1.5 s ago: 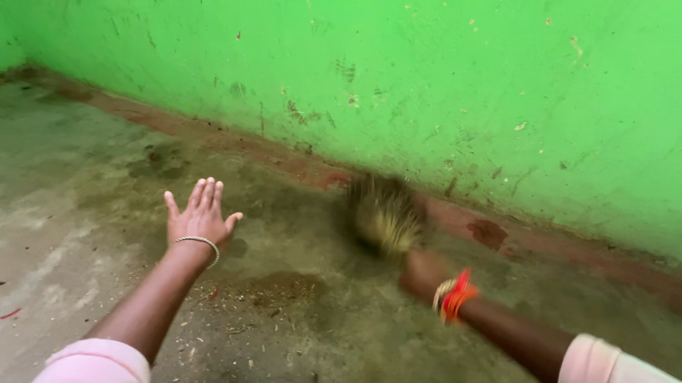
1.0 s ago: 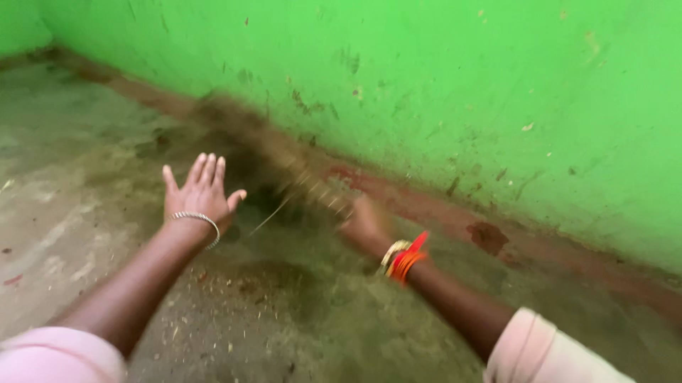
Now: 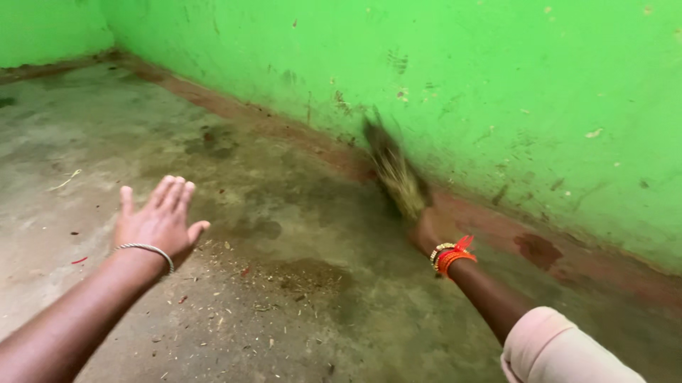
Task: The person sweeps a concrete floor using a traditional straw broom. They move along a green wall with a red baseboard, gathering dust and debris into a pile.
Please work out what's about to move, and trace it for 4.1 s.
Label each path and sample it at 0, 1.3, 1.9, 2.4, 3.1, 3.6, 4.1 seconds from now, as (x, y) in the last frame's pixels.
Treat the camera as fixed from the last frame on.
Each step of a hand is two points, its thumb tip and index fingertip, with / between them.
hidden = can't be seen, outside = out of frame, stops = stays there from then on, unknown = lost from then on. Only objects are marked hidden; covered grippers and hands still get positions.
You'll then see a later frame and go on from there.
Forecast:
straw hand broom: (399, 176) (205, 187) (263, 240) (360, 185) (285, 127) (196, 166) (326, 190)
left hand: (207, 220)/(191, 180) (239, 191)/(220, 157) (227, 190)/(213, 150) (198, 193)/(181, 158) (199, 190)/(178, 164) (209, 207)/(186, 184) (244, 214)/(230, 184)
right hand: (414, 232)/(416, 220) (296, 244)/(285, 222) (288, 246)/(288, 258) (372, 225)/(389, 236) (318, 210)/(322, 184) (265, 226)/(251, 206) (352, 231)/(355, 225)

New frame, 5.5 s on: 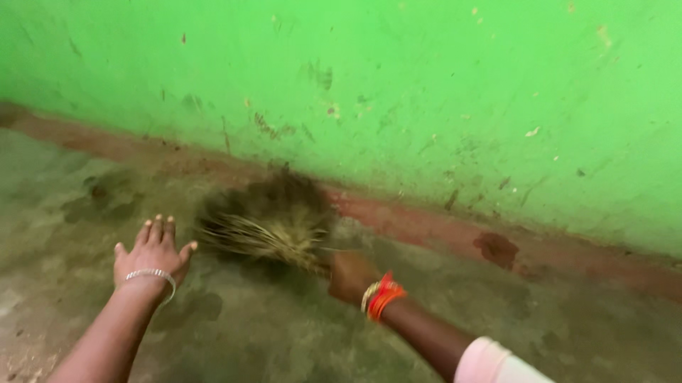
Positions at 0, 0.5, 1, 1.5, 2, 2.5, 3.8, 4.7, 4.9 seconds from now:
straw hand broom: (272, 232) (298, 199) (231, 186) (122, 238) (220, 226) (244, 179) (204, 212) (257, 165) (248, 207)
left hand: (193, 245)/(170, 216) (181, 232)/(160, 202) (140, 227)/(117, 198) (146, 236)/(125, 206) (101, 250)/(80, 213) (98, 250)/(75, 216) (103, 242)/(79, 208) (142, 235)/(122, 203) (136, 225)/(113, 192)
right hand: (337, 286)/(317, 271) (343, 246)/(341, 239) (316, 232)/(297, 209) (195, 262)/(199, 247) (240, 281)/(252, 279) (285, 218)/(287, 208) (266, 247)/(263, 231) (291, 204)/(304, 195) (263, 241)/(274, 239)

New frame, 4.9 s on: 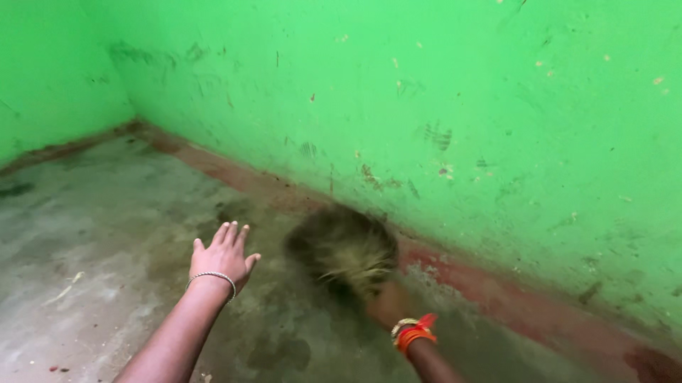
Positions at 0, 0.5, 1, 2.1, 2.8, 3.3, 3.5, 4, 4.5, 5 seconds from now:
straw hand broom: (350, 255) (358, 218) (328, 213) (309, 215) (331, 232) (318, 197) (281, 237) (299, 228) (305, 218) (306, 199)
left hand: (255, 258)/(242, 226) (255, 234)/(246, 202) (266, 229)/(259, 200) (272, 237)/(268, 212) (265, 241)/(264, 215) (242, 234)/(234, 210) (235, 227)/(225, 206) (221, 229)/(208, 207) (212, 225)/(200, 200) (204, 224)/(193, 200)
right hand: (360, 294)/(370, 292) (402, 252)/(406, 245) (402, 268)/(406, 243) (351, 278)/(364, 249) (352, 276)/(362, 269) (351, 238)/(356, 224) (321, 266)/(326, 261) (332, 261)/(334, 248) (331, 256)/(331, 236) (340, 248)/(349, 242)

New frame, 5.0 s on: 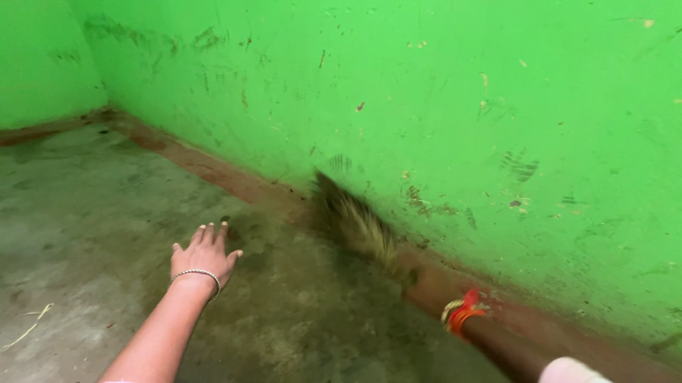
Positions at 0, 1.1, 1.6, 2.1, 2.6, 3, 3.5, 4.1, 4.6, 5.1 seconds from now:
straw hand broom: (360, 226) (318, 225) (285, 251) (238, 286) (309, 263) (266, 245) (222, 287) (226, 272) (346, 244) (345, 224)
left hand: (237, 252)/(221, 221) (217, 275)/(204, 243) (252, 279)/(240, 249) (208, 278)/(190, 250) (172, 296)/(158, 264) (201, 301)/(189, 270) (202, 311)/(189, 285) (218, 308)/(208, 277) (268, 272)/(257, 241) (244, 277)/(236, 244)
right hand: (405, 288)/(411, 279) (358, 311)/(365, 293) (342, 325)/(343, 289) (277, 377)/(270, 340) (326, 362)/(330, 351) (298, 326)/(303, 297) (261, 361)/(264, 334) (270, 334)/(275, 323) (375, 290)/(368, 274) (371, 266)/(367, 249)

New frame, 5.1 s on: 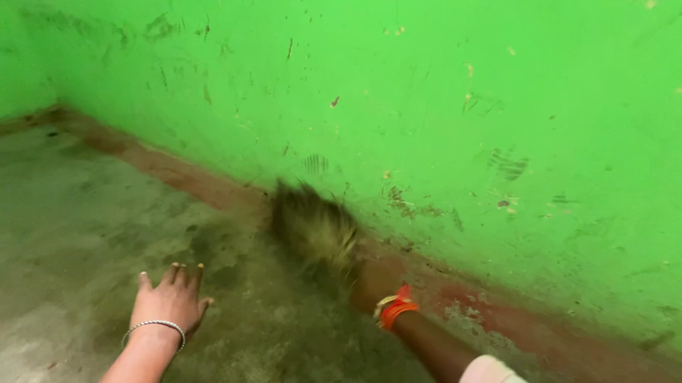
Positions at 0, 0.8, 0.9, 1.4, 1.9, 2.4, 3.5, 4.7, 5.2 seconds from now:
straw hand broom: (320, 231) (271, 224) (257, 195) (250, 247) (254, 243) (250, 242) (232, 227) (198, 226) (232, 197)
left hand: (208, 298)/(197, 261) (232, 225)/(212, 198) (226, 228)/(207, 201) (205, 241)/(187, 219) (203, 237)/(185, 215) (206, 245)/(189, 217) (147, 249)/(131, 217) (100, 261)/(79, 232) (91, 255)/(68, 229)
right hand: (350, 276)/(346, 256) (330, 259)/(322, 242) (330, 230)/(319, 207) (320, 293)/(304, 265) (314, 281)/(310, 261) (301, 295)/(292, 274) (278, 278)/(274, 255) (244, 268)/(240, 255) (265, 245)/(267, 238)

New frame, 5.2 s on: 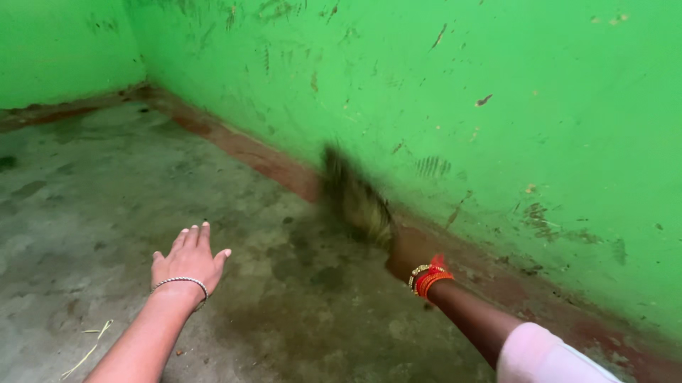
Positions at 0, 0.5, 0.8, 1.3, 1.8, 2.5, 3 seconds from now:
straw hand broom: (359, 202) (333, 166) (286, 247) (360, 219) (353, 172) (361, 214) (368, 178)
left hand: (226, 251)/(203, 222) (228, 257)/(209, 223) (229, 264)/(206, 235) (270, 252)/(249, 225) (268, 243)/(248, 220) (273, 228)/(259, 210) (267, 198)/(269, 176)
right hand: (396, 259)/(393, 250) (395, 231)/(384, 207) (354, 300)/(330, 278) (385, 283)/(373, 252) (384, 259)/(384, 236) (419, 256)/(400, 240) (428, 233)/(412, 212)

